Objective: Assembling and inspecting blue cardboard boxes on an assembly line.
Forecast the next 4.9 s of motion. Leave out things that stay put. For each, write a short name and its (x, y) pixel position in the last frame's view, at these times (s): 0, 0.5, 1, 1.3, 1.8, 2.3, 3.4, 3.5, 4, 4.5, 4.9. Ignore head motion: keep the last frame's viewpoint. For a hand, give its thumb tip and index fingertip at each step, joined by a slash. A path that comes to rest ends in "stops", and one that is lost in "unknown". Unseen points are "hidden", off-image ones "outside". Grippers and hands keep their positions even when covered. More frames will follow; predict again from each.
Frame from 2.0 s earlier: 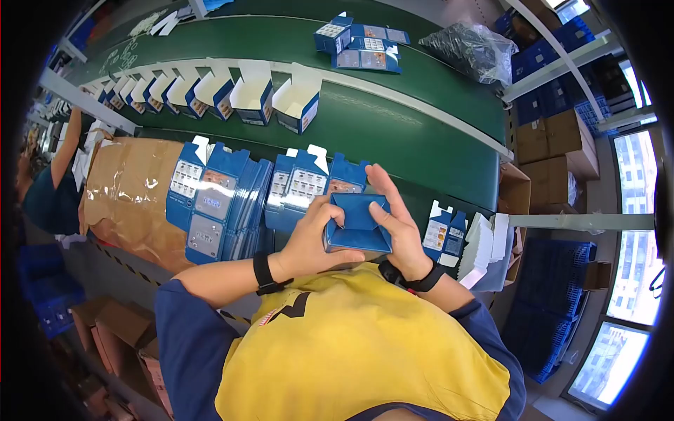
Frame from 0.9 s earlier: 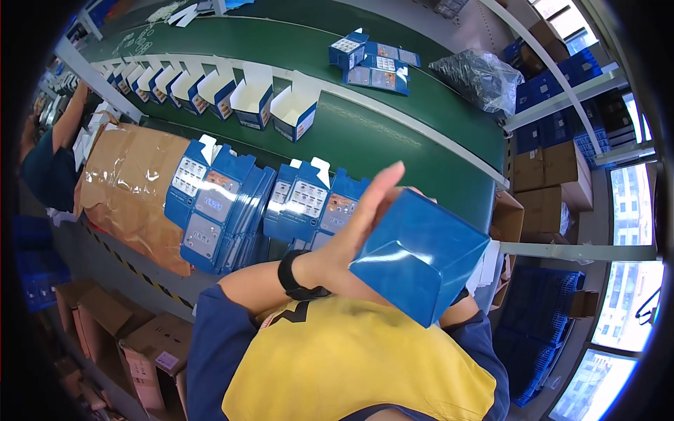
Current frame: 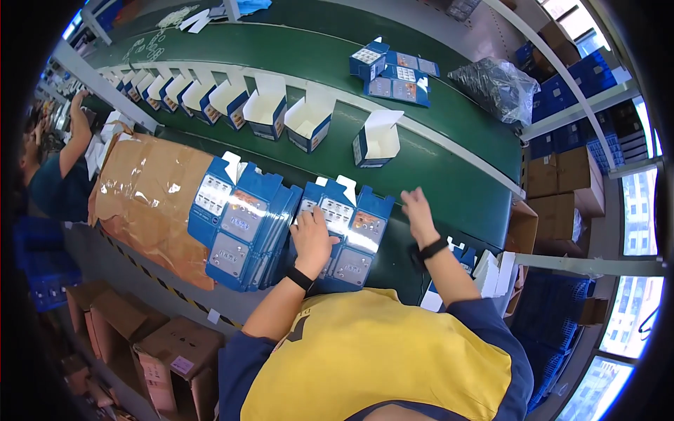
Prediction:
blue cardboard box: (345, 229) (363, 232) (434, 247) (447, 270) (473, 291) (491, 295) (428, 151) (420, 149) (452, 173) stops
blue cardboard box: hidden hidden hidden hidden hidden hidden (353, 234) (353, 234) (359, 229) (425, 242) (423, 263)
left hand: (333, 240)/(314, 209) (345, 208)/(332, 204) (410, 292)/(407, 229) (387, 278)/(406, 245) (399, 298)/(414, 268) (390, 295)/(415, 265) (342, 232)/(334, 195) (340, 236)/(329, 200) (345, 219)/(325, 206) (396, 274)/(389, 223) (389, 267)/(395, 214)
right hand: (397, 195)/(410, 186) (369, 267)/(383, 235) (413, 282)/(440, 201) (417, 292)/(440, 213) (441, 276)/(441, 226) (405, 271)/(414, 238) (400, 173)/(421, 143) (396, 168)/(422, 141) (381, 246)/(396, 215) (410, 268)/(428, 203) (434, 310)/(445, 215)

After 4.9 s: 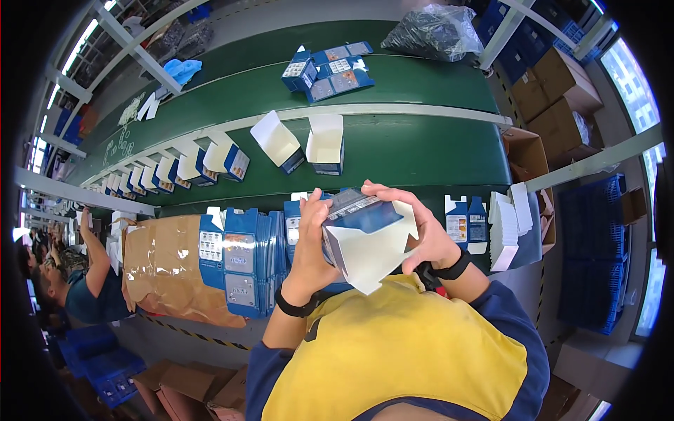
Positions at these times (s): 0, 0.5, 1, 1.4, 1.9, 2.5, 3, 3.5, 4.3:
blue cardboard box: (369, 238) (376, 242) (367, 247) (375, 248) (380, 221) (327, 149) stops
blue cardboard box: hidden hidden hidden hidden hidden (329, 239) (353, 241) (360, 234) (404, 240)
left hand: (361, 253)/(328, 203) (374, 262)/(369, 240) (372, 270)/(363, 236) (384, 278)/(365, 214) (368, 243)/(376, 223) (328, 244)/(293, 214) (350, 235)/(320, 217) (339, 224)/(312, 201) (387, 268)/(380, 240)
right hand: (403, 280)/(379, 182) (391, 233)/(381, 182) (369, 244)/(364, 207) (389, 238)/(378, 189) (398, 183)/(385, 173) (357, 193)/(379, 172) (374, 241)/(396, 210) (369, 280)/(373, 201) (410, 247)/(397, 179)

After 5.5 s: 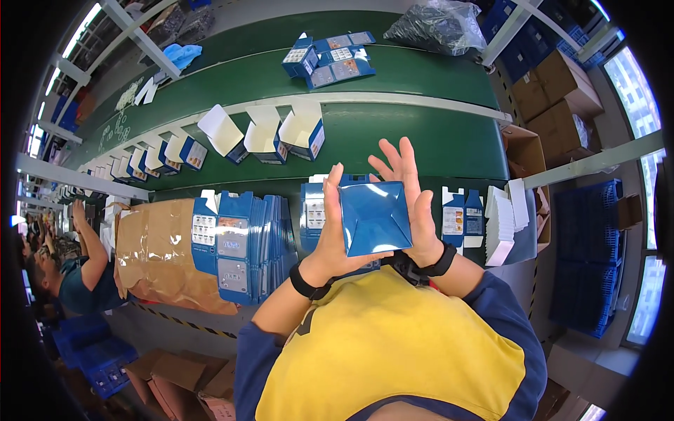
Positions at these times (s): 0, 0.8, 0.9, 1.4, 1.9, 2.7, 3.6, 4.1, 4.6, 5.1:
blue cardboard box: (375, 218) (325, 125) stops
blue cardboard box: hidden (344, 220) (344, 220) (349, 217) (376, 218) (385, 229) (418, 214) (360, 115) (349, 135) (349, 135)
blue cardboard box: hidden hidden hidden hidden hidden hidden hidden (350, 222) (350, 220) (390, 214)
left hand: (393, 249)/(347, 183) (330, 227)/(307, 205) (328, 226)/(305, 204) (327, 199)/(313, 191) (364, 244)/(328, 186) (379, 255)/(359, 206) (400, 243)/(364, 176) (332, 208)/(312, 182) (338, 224)/(312, 203) (367, 237)/(342, 191)
right hand: (418, 198)/(389, 146) (347, 150)/(378, 115) (362, 171)/(390, 142) (362, 258)/(371, 202) (403, 251)/(396, 157) (389, 234)/(382, 199) (451, 193)/(421, 141) (359, 142)/(380, 108) (367, 224)/(384, 196) (393, 251)/(390, 181)

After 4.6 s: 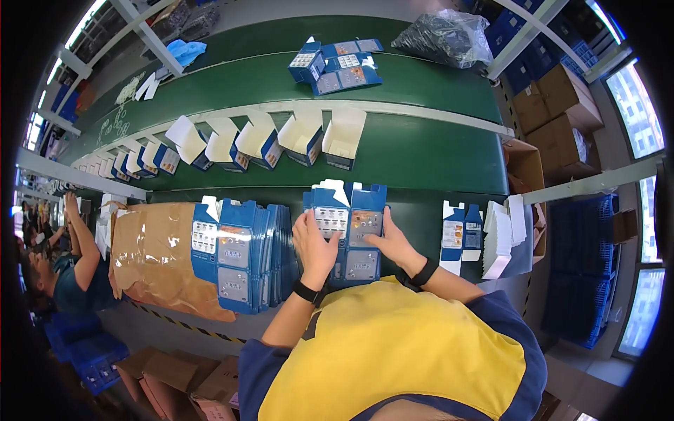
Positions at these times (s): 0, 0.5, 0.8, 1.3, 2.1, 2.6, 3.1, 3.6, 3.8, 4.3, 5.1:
blue cardboard box: (348, 229) (394, 229) (404, 241) (426, 248) (439, 253) (439, 238) (351, 148) (359, 150) stops
blue cardboard box: hidden hidden hidden hidden hidden hidden (354, 233) (343, 238) (340, 240) (345, 233) (408, 236)
left hand: (335, 232)/(309, 210) (364, 250)/(340, 200) (383, 261)/(344, 196) (383, 267)/(388, 240) (380, 275)/(375, 229) (394, 261)/(397, 230) (343, 239)/(317, 214) (344, 225)/(317, 200) (329, 243)/(296, 221) (322, 232)/(299, 225) (379, 251)/(361, 195)
right hand: (365, 233)/(383, 205) (391, 265)/(391, 191) (415, 273)/(409, 173) (420, 241)/(412, 183) (383, 249)/(373, 207) (424, 186)/(398, 173) (353, 161)/(380, 127) (364, 246)/(373, 214) (361, 250)/(370, 215) (366, 243)/(380, 209) (442, 272)/(425, 170)

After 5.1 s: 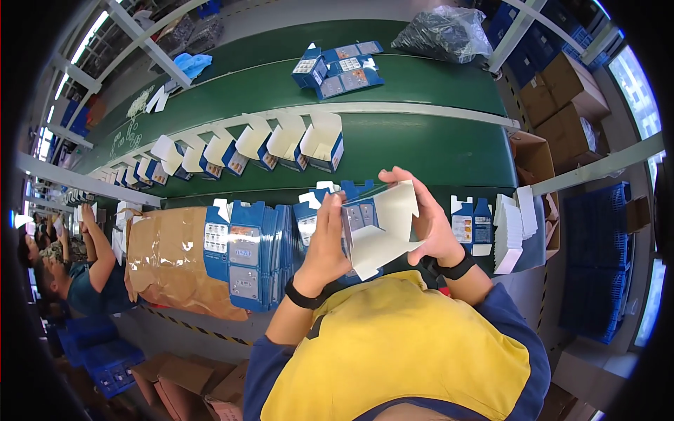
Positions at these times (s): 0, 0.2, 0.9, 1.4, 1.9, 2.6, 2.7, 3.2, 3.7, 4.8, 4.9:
blue cardboard box: (379, 228) (382, 225) (384, 238) (391, 239) (398, 232) (338, 140) stops
blue cardboard box: hidden hidden hidden hidden hidden (346, 230) (348, 229) (360, 224) (398, 203) (396, 231) (398, 230)
left hand: (366, 246)/(340, 190) (367, 246)/(351, 208) (376, 260)/(364, 229) (390, 267)/(370, 216) (403, 259)/(372, 214) (330, 252)/(311, 222) (330, 247)/(313, 218) (344, 226)/(314, 192) (408, 265)/(384, 205) (395, 256)/(392, 226) (397, 258)/(389, 221)
right hand: (417, 266)/(402, 161) (392, 260)/(394, 169) (388, 241)/(380, 209) (386, 228)/(379, 180) (420, 200)/(391, 170) (356, 154)/(374, 118) (364, 170)/(384, 137) (383, 250)/(377, 210) (406, 245)/(416, 155) (412, 225)/(403, 177) (407, 234)/(401, 186)

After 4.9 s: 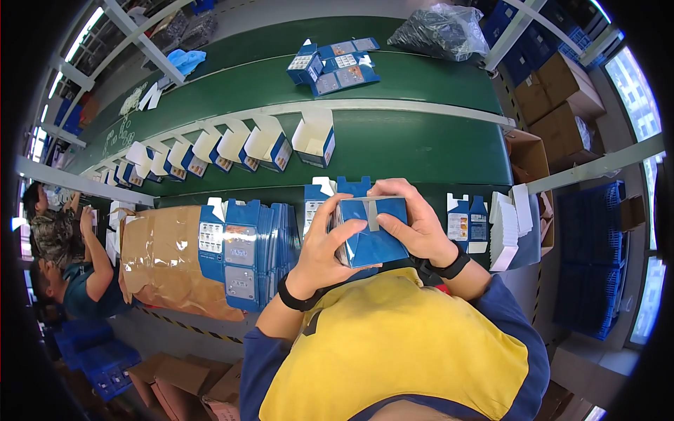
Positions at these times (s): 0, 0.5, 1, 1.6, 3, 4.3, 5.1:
blue cardboard box: (373, 232) (372, 232) (382, 225) (373, 171) (348, 136) stops
blue cardboard box: hidden hidden hidden (360, 240) (400, 200) (399, 229) (388, 187)
left hand: (375, 260)/(363, 222) (374, 261)/(361, 214) (392, 268)/(361, 201) (358, 220)/(357, 192) (407, 253)/(376, 193) (390, 246)/(391, 215) (369, 218)/(359, 184)
right hand: (383, 235)/(377, 185) (370, 233)/(361, 193) (387, 224)/(380, 161) (394, 162)/(381, 150) (410, 242)/(408, 153) (399, 227)/(391, 189) (408, 174)/(392, 162)

